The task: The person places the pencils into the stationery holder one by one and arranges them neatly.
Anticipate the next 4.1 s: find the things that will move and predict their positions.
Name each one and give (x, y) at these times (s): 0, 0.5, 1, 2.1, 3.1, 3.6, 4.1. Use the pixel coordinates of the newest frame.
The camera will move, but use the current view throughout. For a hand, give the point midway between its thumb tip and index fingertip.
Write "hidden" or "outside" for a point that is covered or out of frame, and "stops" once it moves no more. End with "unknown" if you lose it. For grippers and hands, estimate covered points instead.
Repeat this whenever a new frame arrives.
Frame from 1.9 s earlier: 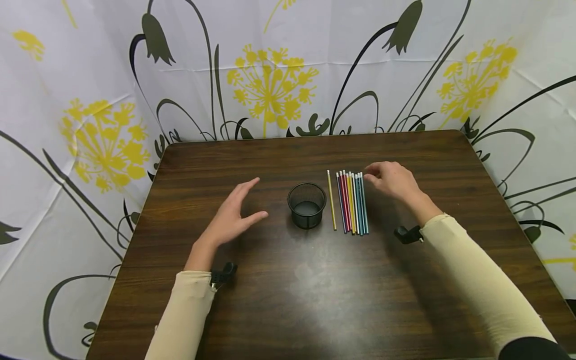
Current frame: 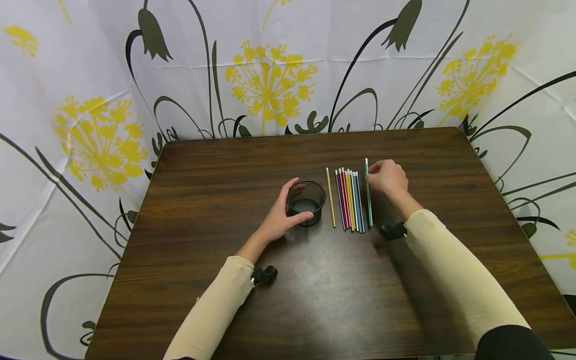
teal pencil: (368, 193) (349, 159) (314, 179) (307, 191) (305, 185) stops
right hand: (357, 174) (340, 140) (305, 166) (295, 183) (293, 176) (318, 164) (346, 184)

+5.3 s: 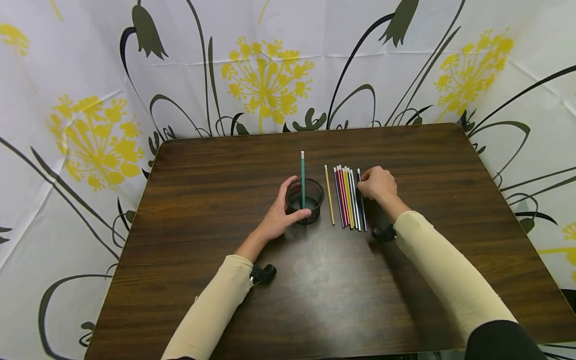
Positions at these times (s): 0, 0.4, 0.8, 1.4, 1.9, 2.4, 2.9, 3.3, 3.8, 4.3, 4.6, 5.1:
dark blue pencil: (362, 200) (363, 185) (349, 158) (312, 176) (308, 185) stops
right hand: (350, 182) (351, 167) (340, 140) (302, 166) (298, 179) (297, 178) (296, 173) (295, 172) (295, 171) (324, 162) (341, 174) (343, 183)

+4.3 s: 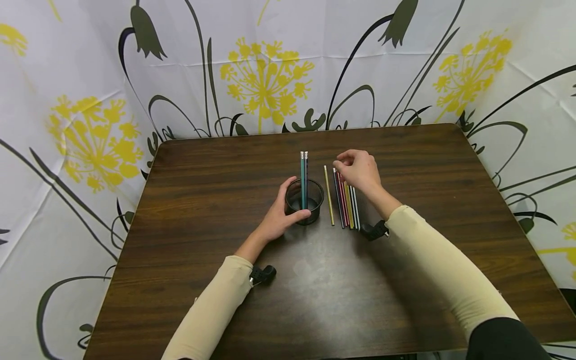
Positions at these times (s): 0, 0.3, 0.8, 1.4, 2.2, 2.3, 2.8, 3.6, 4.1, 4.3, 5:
teal pencil: (356, 204) (356, 204) (358, 202) (360, 202) (356, 162) (350, 158) (320, 173) (312, 186) (312, 183) (311, 181) (308, 179)
right hand: (324, 162) (340, 175) (342, 184) (345, 183) (341, 141) (336, 138) (308, 160) (299, 177) (300, 172) (300, 170) (296, 166)

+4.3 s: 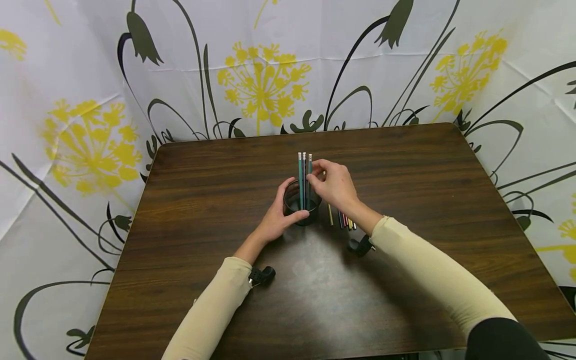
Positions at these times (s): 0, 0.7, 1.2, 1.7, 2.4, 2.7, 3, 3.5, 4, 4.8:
dark green pencil: (352, 208) (352, 208) (352, 208) (352, 208) (358, 196) (361, 197) (360, 196) (351, 160) (318, 151) (304, 179)
right hand: (298, 172) (294, 168) (303, 165) (337, 173) (342, 185) (343, 185) (342, 184) (336, 151) (304, 150) (291, 176)

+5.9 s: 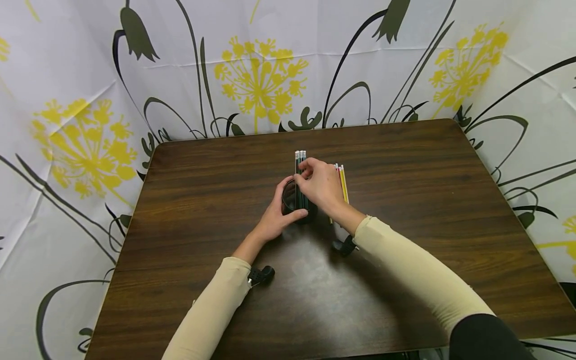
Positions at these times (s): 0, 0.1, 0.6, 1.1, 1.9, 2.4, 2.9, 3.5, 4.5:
yellow pencil: (346, 191) (346, 191) (346, 191) (346, 191) (353, 200) (355, 183) (330, 148) (312, 182) (310, 181)
right hand: (286, 172) (286, 172) (289, 168) (329, 167) (338, 186) (341, 167) (322, 136) (301, 173) (299, 173)

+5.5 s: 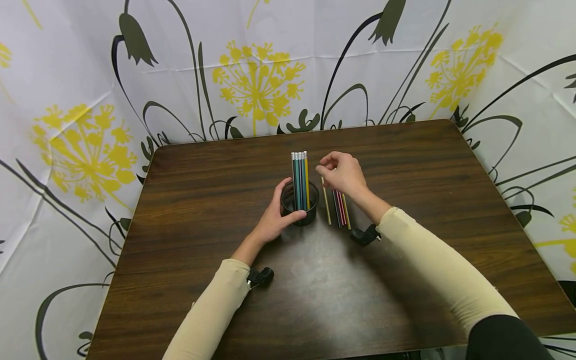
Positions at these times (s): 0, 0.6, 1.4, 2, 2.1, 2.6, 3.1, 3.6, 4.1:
yellow pencil: (346, 208) (346, 208) (346, 204) (342, 179) (337, 171) (310, 163) (304, 181) stops
right hand: (307, 168) (331, 183) (333, 189) (332, 161) (330, 154) (307, 150) (296, 171) stops

